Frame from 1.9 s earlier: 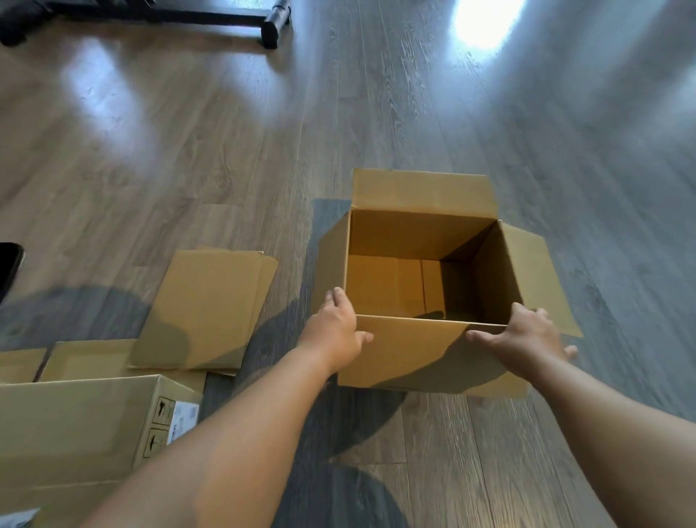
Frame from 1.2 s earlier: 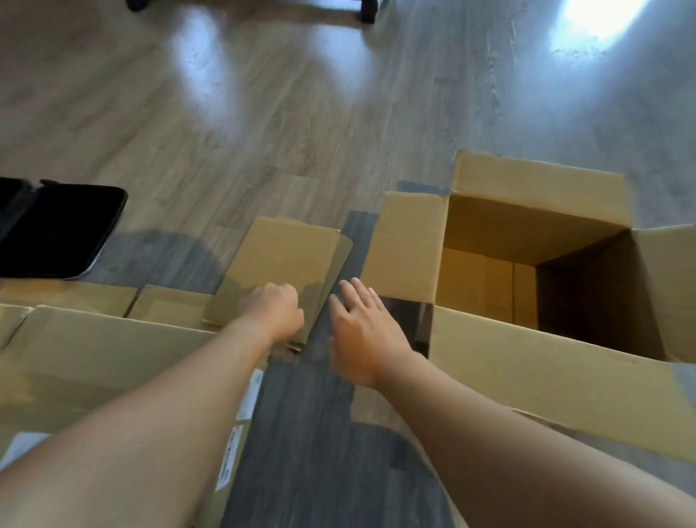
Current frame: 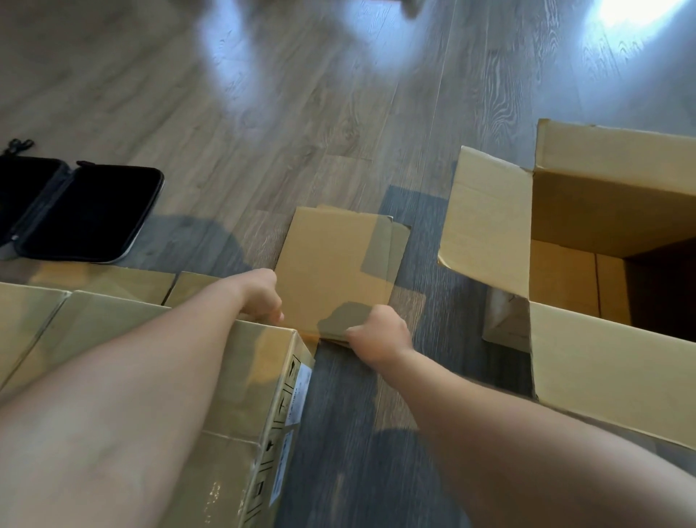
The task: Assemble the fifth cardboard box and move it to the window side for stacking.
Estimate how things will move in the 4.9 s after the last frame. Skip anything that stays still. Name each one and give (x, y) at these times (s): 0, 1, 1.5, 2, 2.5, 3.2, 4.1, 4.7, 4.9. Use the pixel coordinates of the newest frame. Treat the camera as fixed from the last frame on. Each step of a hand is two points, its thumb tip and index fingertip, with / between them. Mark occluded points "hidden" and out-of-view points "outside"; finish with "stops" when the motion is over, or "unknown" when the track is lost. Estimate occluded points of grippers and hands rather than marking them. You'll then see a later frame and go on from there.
cardboard box marked 11/20: (609, 278) (609, 278) (609, 278) (609, 278) (609, 278) (609, 278) (593, 284) (601, 277) (613, 275)
stack of flat cardboard sheets: (337, 272) (373, 127) (618, 225) (627, 255) (588, 228) (610, 232) (607, 279) stops
left hand: (279, 319)/(271, 299) (306, 197)/(284, 190) (524, 265)/(504, 261) (524, 278)/(519, 290) (523, 269)/(497, 261) (537, 238)/(527, 238) (530, 265)/(532, 242) (469, 221)/(433, 200) (505, 196)/(486, 165)
right hand: (360, 333)/(367, 334) (405, 205)/(425, 199) (619, 306)/(655, 268) (667, 289)/(669, 286) (641, 236)/(665, 209) outside outside outside outside

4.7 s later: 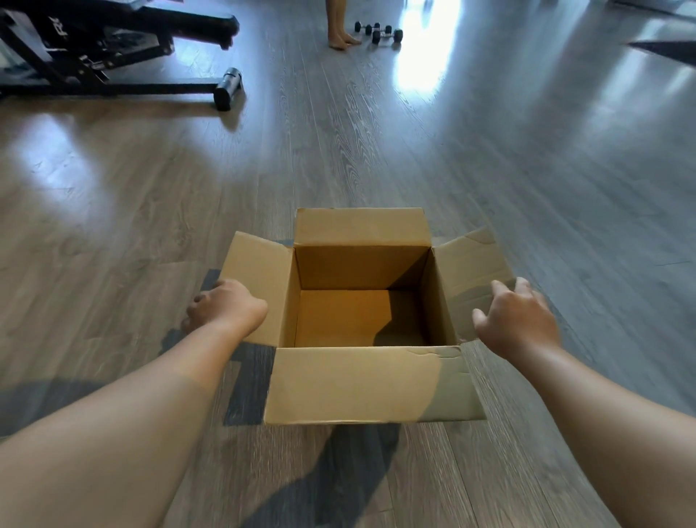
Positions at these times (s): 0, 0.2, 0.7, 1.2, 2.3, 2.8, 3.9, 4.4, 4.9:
cardboard box marked 11/20: (367, 314) (366, 313) (366, 315) (365, 304) (367, 296) (371, 309) (52, 294) hidden hidden
left hand: (248, 310)/(222, 299) (256, 291)/(240, 271) (266, 364)/(307, 333) (286, 325)/(291, 309) (315, 321)/(305, 300) (327, 330)/(296, 277) outside unknown
right hand: (478, 313)/(497, 291) (463, 299)/(476, 271) (459, 371)/(429, 333) (441, 315)/(448, 288) (400, 239)/(412, 229) (425, 288)/(425, 265) (118, 246)/(132, 203) unknown

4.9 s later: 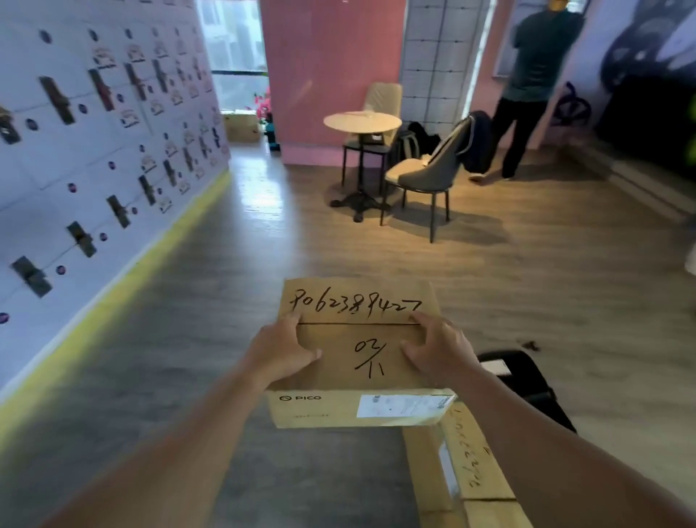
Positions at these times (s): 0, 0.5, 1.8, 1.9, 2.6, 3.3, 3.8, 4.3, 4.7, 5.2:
cardboard box marked 11/20: (361, 348) (264, 232) (220, 117) (219, 110) (222, 90) (232, 79) (236, 72) (240, 69) (234, 67) (230, 69)
left hand: (317, 348)/(301, 315) (238, 246)/(226, 233) (207, 124)/(202, 119) (207, 120)/(202, 116) (216, 97)/(213, 95) (227, 86)/(224, 85) (232, 79)/(229, 78) (235, 74)/(231, 73) (229, 72)/(226, 72) (225, 72)/(221, 72)
right hand: (394, 339)/(406, 309) (296, 236)/(301, 222) (237, 124)/(239, 122) (236, 119)/(238, 118) (238, 98)/(243, 97) (243, 87)/(248, 87) (246, 79)/(250, 79) (248, 74)/(250, 75) (242, 74)/(244, 75) (237, 74)/(238, 75)

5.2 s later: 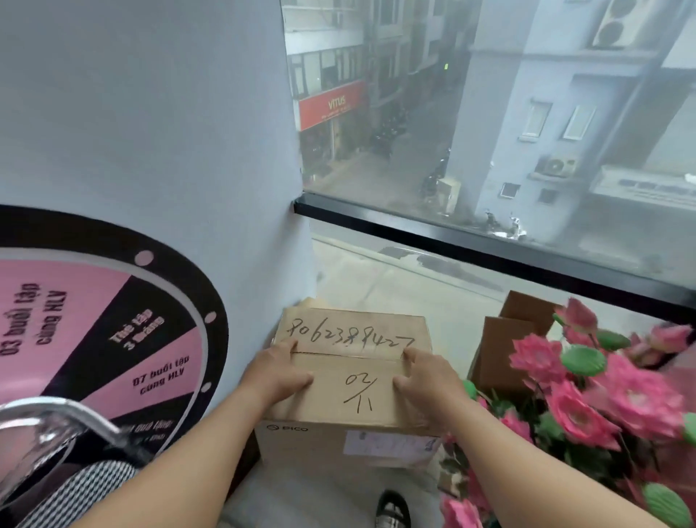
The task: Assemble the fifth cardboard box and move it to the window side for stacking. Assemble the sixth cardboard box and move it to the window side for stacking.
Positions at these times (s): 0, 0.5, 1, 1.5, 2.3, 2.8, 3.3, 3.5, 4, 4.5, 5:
cardboard box marked 11/20: (350, 381) (339, 281) (326, 281) (325, 291) (318, 262) hidden hidden hidden hidden hidden hidden
left hand: (314, 366)/(299, 335) (308, 290)/(303, 273) (297, 290)/(301, 276) (295, 302)/(299, 287) (405, 266)/(402, 272) (544, 402)/(519, 396) unknown
right hand: (396, 371)/(399, 356) (370, 299)/(372, 291) (343, 308)/(345, 301) (337, 322)/(348, 308) (428, 289)/(445, 302) (584, 480)/(570, 520) unknown

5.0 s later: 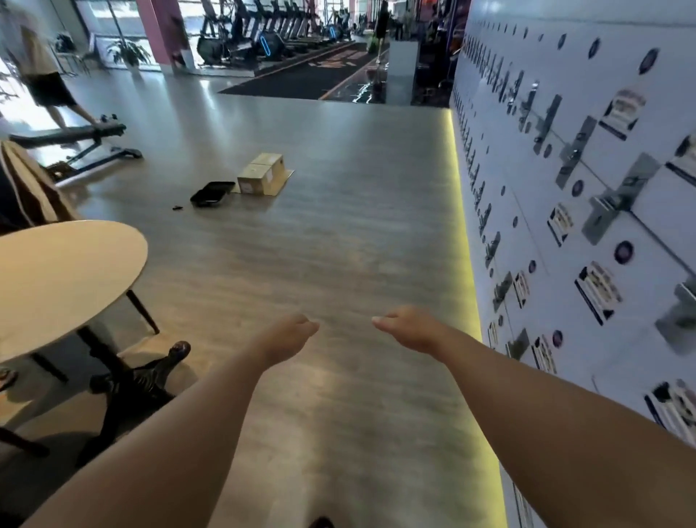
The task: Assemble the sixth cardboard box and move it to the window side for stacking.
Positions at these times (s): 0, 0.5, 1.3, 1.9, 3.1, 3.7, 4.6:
left hand: (316, 316)/(310, 331) (319, 205)/(315, 217) (312, 131)/(310, 140) (309, 106)/(306, 114) (263, 103)/(261, 110) (260, 148)/(258, 155) (255, 177)/(254, 179)
right hand: (368, 312)/(379, 320) (352, 211)/(362, 221) (336, 132)/(343, 141) (325, 106)/(330, 113) (272, 101)/(271, 107) (268, 147)/(266, 149) (262, 169)/(264, 170)

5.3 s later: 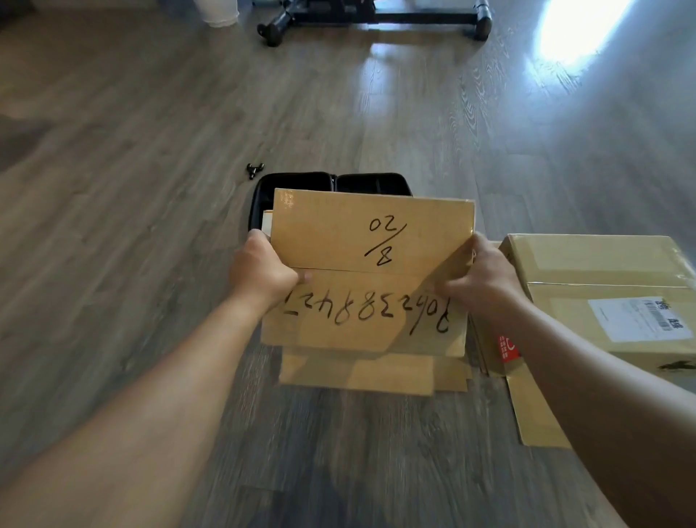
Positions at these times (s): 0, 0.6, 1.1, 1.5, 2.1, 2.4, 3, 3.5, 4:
cardboard box marked 8/20: (370, 278) (385, 267) (420, 184) (387, 244) (383, 300) (381, 291) (382, 298) (380, 290) (380, 296)
left hand: (313, 275)/(274, 249) (289, 201)/(297, 233) (331, 216)/(329, 215) (301, 313)/(303, 296) (293, 281)/(306, 322) (333, 332)/(325, 298) (362, 349)/(392, 321) (316, 300)/(317, 307) (295, 318)/(275, 284)
right hand: (432, 285)/(454, 245) (477, 211)/(483, 236) (525, 224)/(526, 209) (462, 317)/(474, 272) (488, 348)/(487, 358) (485, 344)/(474, 337) (407, 337)/(396, 299) (437, 294)/(429, 276) (468, 319)/(486, 296)

